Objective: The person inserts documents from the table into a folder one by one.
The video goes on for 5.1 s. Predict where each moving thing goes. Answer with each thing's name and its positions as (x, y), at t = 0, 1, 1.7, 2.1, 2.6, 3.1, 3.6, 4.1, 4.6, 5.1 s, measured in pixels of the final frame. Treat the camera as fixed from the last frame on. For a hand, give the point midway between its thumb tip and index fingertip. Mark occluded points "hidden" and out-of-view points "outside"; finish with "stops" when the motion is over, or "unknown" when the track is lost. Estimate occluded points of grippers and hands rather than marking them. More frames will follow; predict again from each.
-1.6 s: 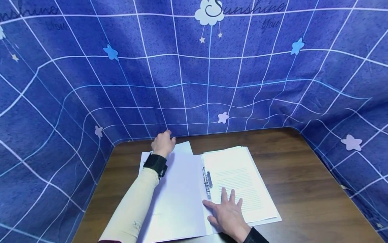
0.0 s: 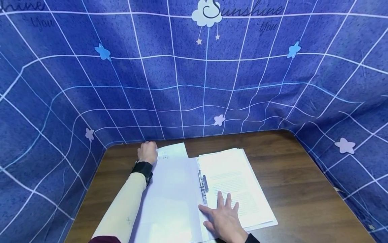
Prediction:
white sheet with technical drawing: (170, 153) (172, 142) (180, 128) (186, 138) (193, 167) (200, 190) (206, 189) (234, 183) (248, 184) (255, 187)
left hand: (151, 151) (154, 127) (150, 114) (147, 119) (156, 134) (167, 151) (171, 153) (183, 169) (204, 208) (208, 215)
right hand: (197, 214) (197, 215) (197, 216) (200, 209) (228, 170) (222, 182) (226, 185) (254, 181) (268, 186) (276, 190)

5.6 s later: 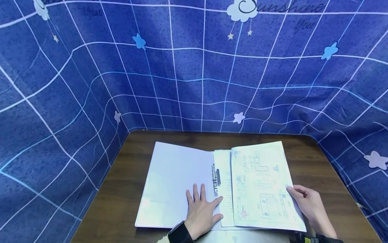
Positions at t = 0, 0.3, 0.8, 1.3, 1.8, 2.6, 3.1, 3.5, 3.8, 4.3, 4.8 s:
white sheet with technical drawing: (264, 184) (252, 179) (246, 181) stops
right hand: (284, 187) (272, 181) (266, 181) (263, 184) (265, 182) (230, 197) stops

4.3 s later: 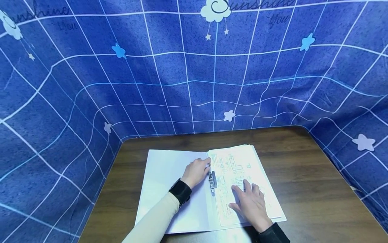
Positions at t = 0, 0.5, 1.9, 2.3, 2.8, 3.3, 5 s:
left hand: (205, 167) (206, 179) (208, 182) (209, 182) (209, 181) (208, 182) (161, 159)

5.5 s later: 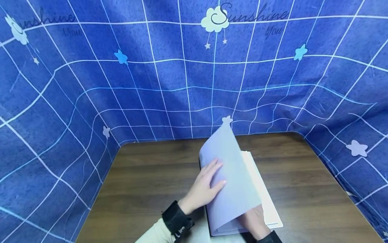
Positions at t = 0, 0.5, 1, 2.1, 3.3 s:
pale lavender clip folder: (232, 182) (241, 185) (238, 189) (232, 189) (232, 189)
left hand: (219, 172) (228, 182) (229, 187) (217, 179) (181, 161)
right hand: (231, 202) (275, 191) (281, 192) (235, 195) (234, 195)

